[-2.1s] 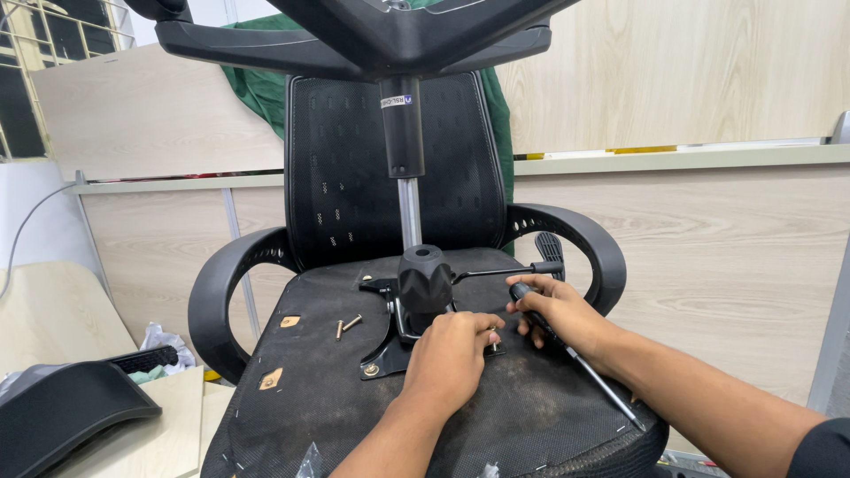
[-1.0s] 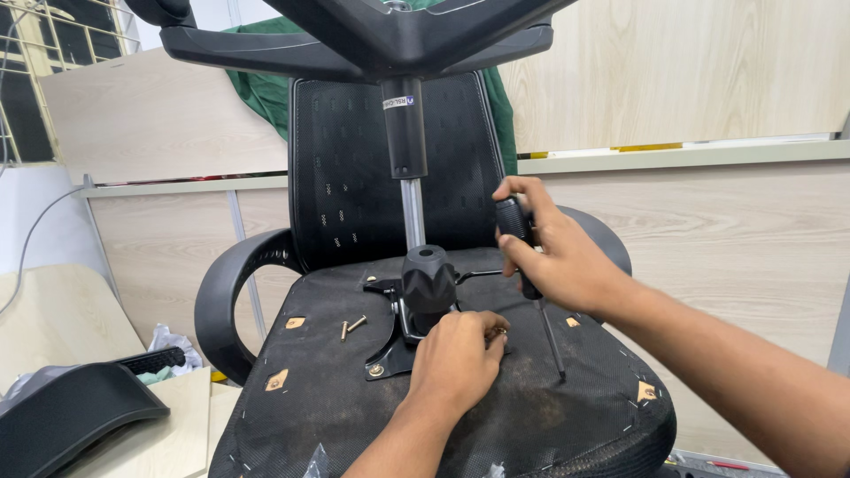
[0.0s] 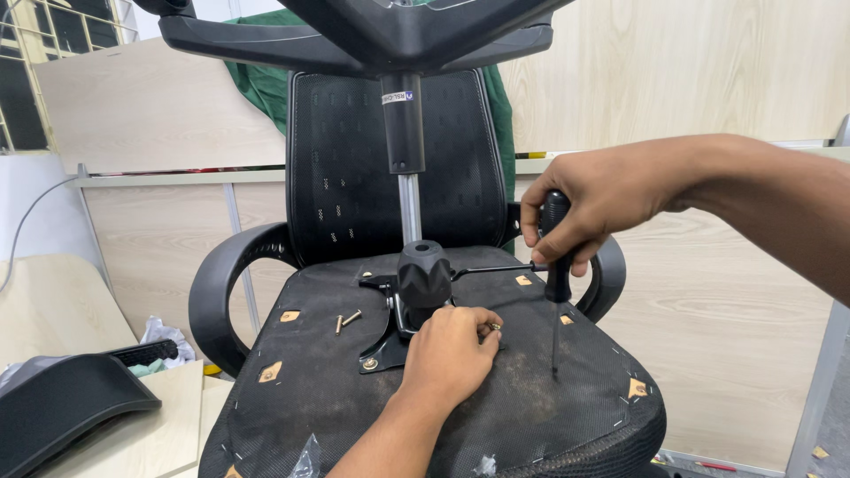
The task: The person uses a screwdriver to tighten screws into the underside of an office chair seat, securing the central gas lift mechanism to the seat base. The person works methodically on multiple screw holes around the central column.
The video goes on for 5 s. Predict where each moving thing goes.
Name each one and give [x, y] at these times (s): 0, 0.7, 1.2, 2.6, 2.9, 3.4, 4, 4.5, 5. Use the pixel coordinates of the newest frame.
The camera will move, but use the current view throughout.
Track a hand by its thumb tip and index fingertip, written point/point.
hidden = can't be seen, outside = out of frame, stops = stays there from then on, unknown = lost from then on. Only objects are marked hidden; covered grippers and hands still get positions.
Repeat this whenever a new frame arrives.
black-handled screwdriver: [558, 292] [521, 248] [508, 248] [505, 248] [505, 248] [500, 247] [495, 249] [504, 248] [487, 253]
right hand: [536, 266]/[546, 261] [509, 208]/[528, 210] [500, 192]/[508, 199] [492, 209]/[490, 196] [485, 206]/[484, 191] [479, 199]/[487, 195] [480, 207]/[483, 195] [498, 211]/[489, 192] [465, 220]/[471, 202]

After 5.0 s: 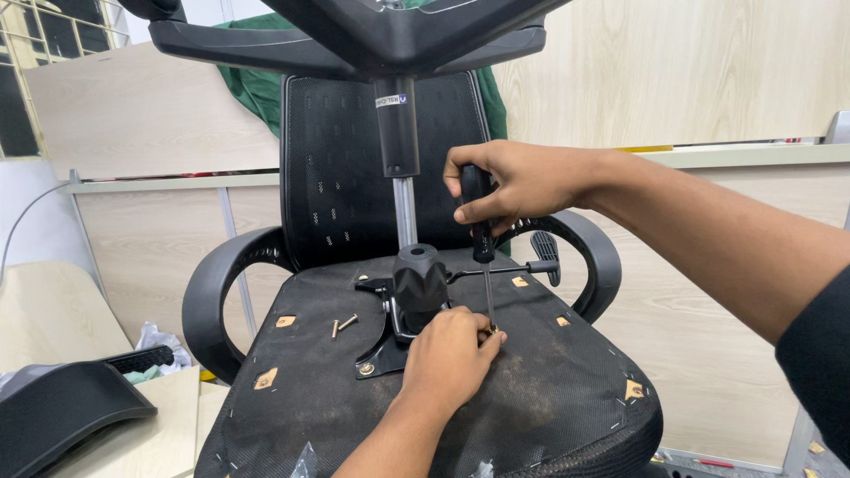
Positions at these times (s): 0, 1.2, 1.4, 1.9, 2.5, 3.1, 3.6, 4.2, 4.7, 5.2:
black-handled screwdriver: [483, 254] [492, 249] [493, 250] [489, 248] [472, 252] [490, 248] [498, 247] stops
right hand: [461, 221]/[466, 202] [469, 207]/[464, 186] [470, 205]/[481, 192] [471, 216]/[471, 191] [439, 209]/[434, 189] [466, 209]/[465, 186] [498, 195]/[474, 174] [496, 201]/[482, 177] [487, 197]/[476, 178] [497, 186]/[463, 165]

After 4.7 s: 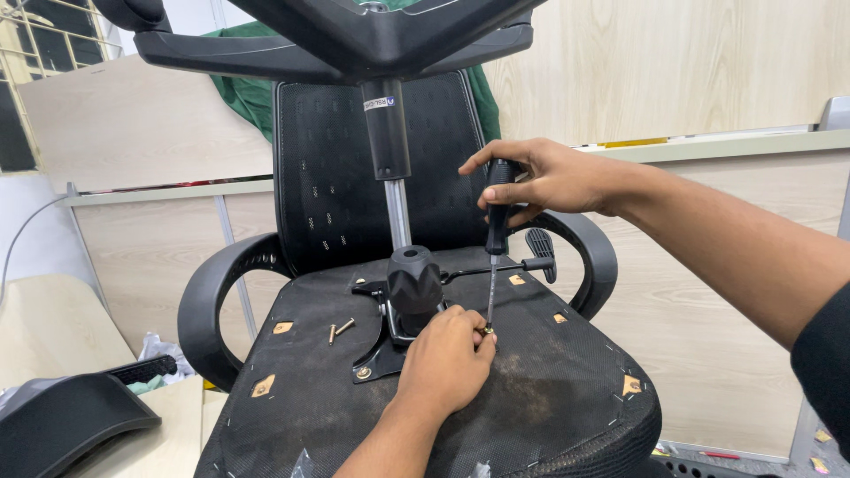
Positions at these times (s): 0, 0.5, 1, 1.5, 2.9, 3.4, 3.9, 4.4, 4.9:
black-handled screwdriver: [495, 246] [491, 246] [500, 246] [509, 248] [480, 249] [479, 251] [467, 252] stops
right hand: [480, 197]/[469, 178] [489, 186]/[455, 165] [502, 183]/[470, 154] [492, 186]/[492, 192] [470, 202]/[458, 189] [459, 211]/[461, 194] [433, 211]/[431, 199] [453, 200]/[435, 189] [453, 199]/[423, 182]

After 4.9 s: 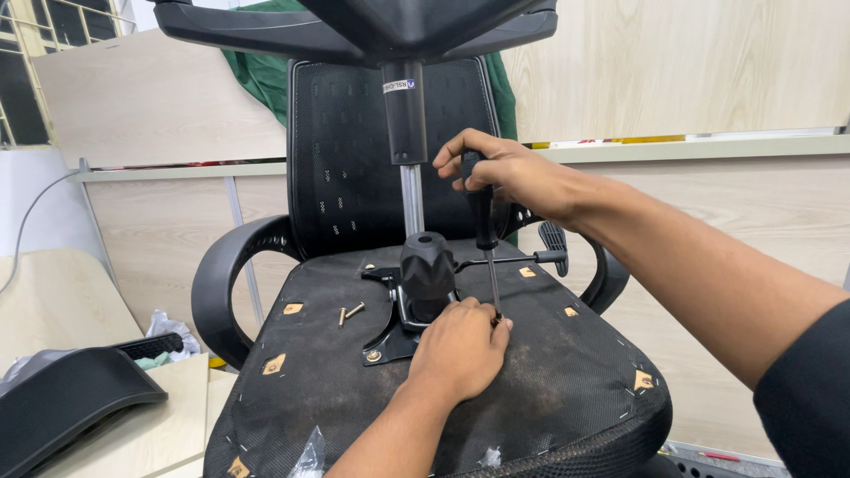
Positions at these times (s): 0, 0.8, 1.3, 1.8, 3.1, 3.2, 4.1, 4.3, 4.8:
black-handled screwdriver: [486, 240] [501, 237] [493, 239] [501, 239] [508, 238] [512, 237] [508, 240] [500, 243] [507, 238]
right hand: [471, 186]/[440, 168] [489, 165]/[470, 157] [465, 182]/[457, 161] [484, 182]/[471, 155] [493, 197]/[492, 161] [503, 193]/[501, 160] [491, 180]/[481, 156] [494, 177]/[468, 157] [505, 175]/[479, 154]

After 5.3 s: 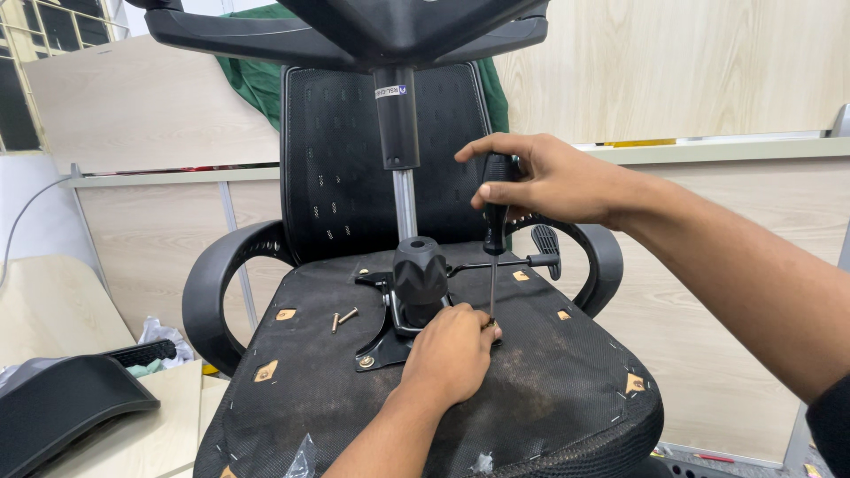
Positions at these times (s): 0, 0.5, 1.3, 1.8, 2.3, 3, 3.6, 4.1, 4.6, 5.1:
right hand: [481, 192]/[461, 164] [451, 204]/[445, 179] [506, 183]/[484, 155] [495, 191]/[481, 169] [500, 189]/[484, 164] [495, 188]/[478, 167] [485, 193]/[464, 169] [483, 186]/[460, 164] [501, 171]/[472, 146] [523, 174]/[494, 149]

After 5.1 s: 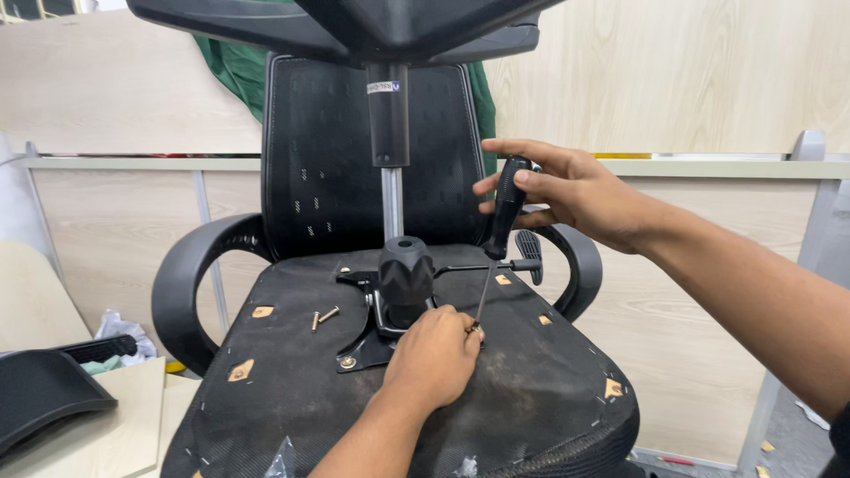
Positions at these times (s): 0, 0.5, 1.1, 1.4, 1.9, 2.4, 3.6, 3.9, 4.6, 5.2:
black-handled screwdriver: [495, 250] [477, 247] [479, 249] [489, 247] [487, 248] [483, 247] [477, 248] [481, 247] stops
right hand: [516, 175]/[486, 149] [467, 176]/[442, 154] [481, 171]/[447, 146] [492, 180]/[474, 158] [489, 187]/[474, 156] [482, 186]/[465, 153] [473, 197]/[449, 156] [482, 190]/[462, 154] [498, 178]/[473, 161] [485, 185]/[468, 155]

